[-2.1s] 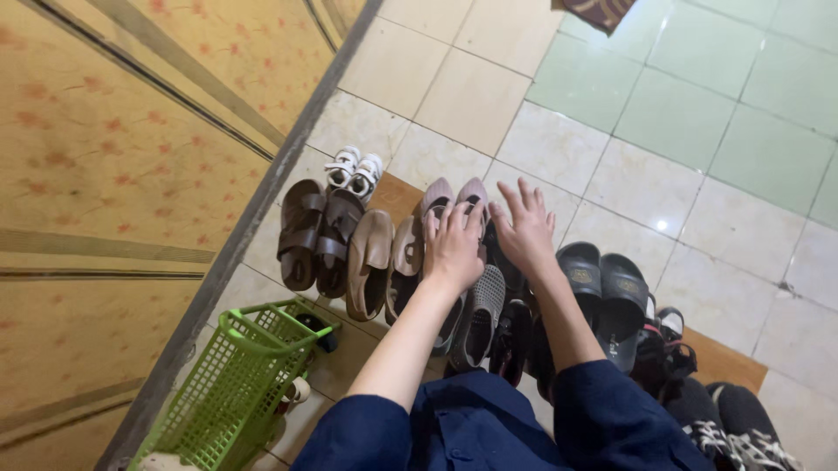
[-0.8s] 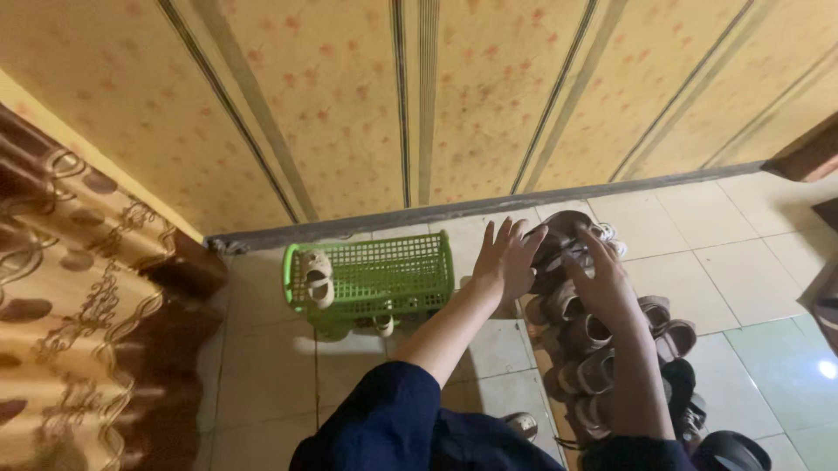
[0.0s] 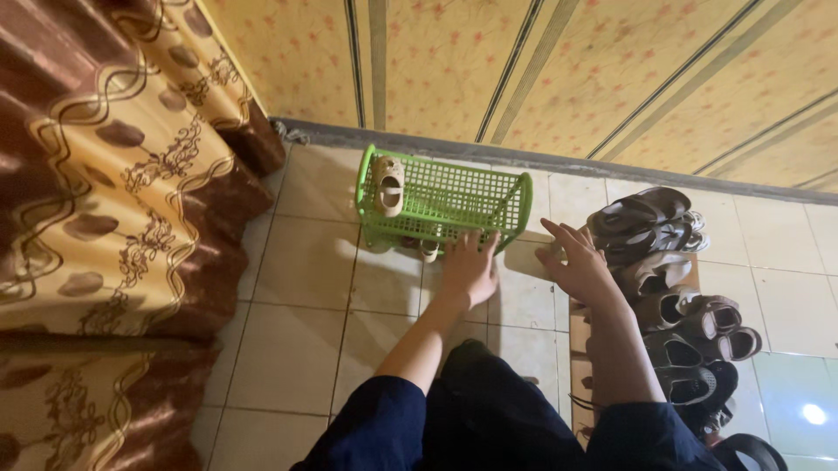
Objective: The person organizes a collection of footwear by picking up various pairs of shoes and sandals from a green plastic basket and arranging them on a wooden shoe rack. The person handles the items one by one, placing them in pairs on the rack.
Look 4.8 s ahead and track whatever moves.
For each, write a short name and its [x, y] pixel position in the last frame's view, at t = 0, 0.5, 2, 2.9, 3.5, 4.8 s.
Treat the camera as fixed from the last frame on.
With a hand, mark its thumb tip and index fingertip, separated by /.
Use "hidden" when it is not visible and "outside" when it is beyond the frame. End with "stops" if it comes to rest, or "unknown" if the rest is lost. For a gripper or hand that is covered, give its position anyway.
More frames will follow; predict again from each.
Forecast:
black flat shoe: [485, 243] [485, 243] [484, 256] [448, 277] [458, 260] [661, 78]
left hand: [493, 271]/[494, 229] [460, 280]/[457, 245] [455, 287]/[455, 269] [447, 292]/[449, 274] [456, 267]/[457, 262] [608, 148]/[633, 136]
right hand: [538, 254]/[546, 221] [495, 267]/[499, 237] [477, 280]/[478, 269] [453, 297]/[455, 298] [456, 271]/[458, 265] [613, 172]/[643, 143]

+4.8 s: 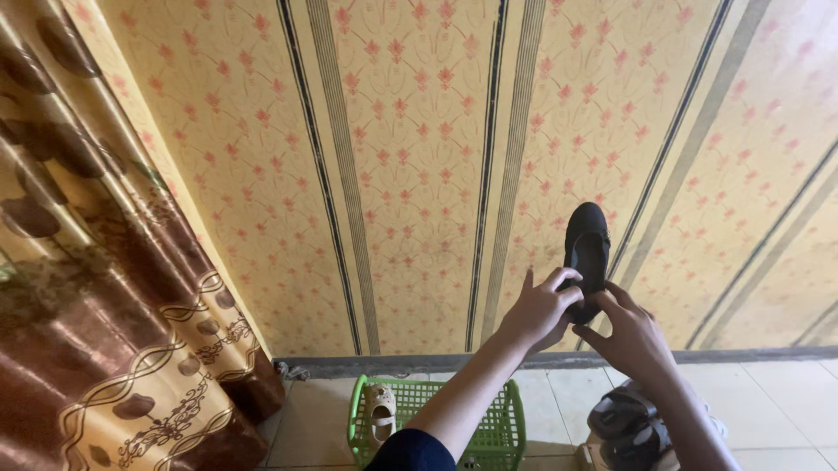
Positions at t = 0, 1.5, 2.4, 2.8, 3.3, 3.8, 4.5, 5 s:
black flat shoe: [587, 259] [672, 396] outside outside outside outside outside outside
left hand: [565, 313]/[580, 300] [640, 431]/[660, 426] outside outside outside outside outside outside
right hand: [578, 331]/[589, 303] [667, 465]/[677, 433] outside outside outside outside outside outside

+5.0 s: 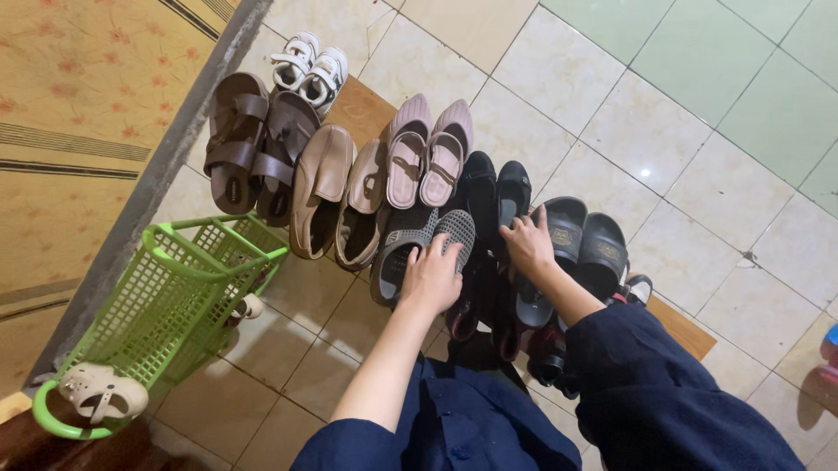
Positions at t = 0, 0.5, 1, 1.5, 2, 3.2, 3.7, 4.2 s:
left hand: [458, 278]/[458, 245] [454, 278]/[452, 247] [453, 276]/[452, 247] [456, 279]/[454, 250] [453, 277]/[452, 249] [455, 291]/[453, 253] [406, 435]/[409, 394] outside
right hand: [511, 250]/[505, 230] [512, 275]/[506, 237] [511, 274]/[507, 239] [512, 271]/[512, 234] [536, 249]/[522, 222] [500, 258]/[480, 208] [473, 433]/[473, 355] outside

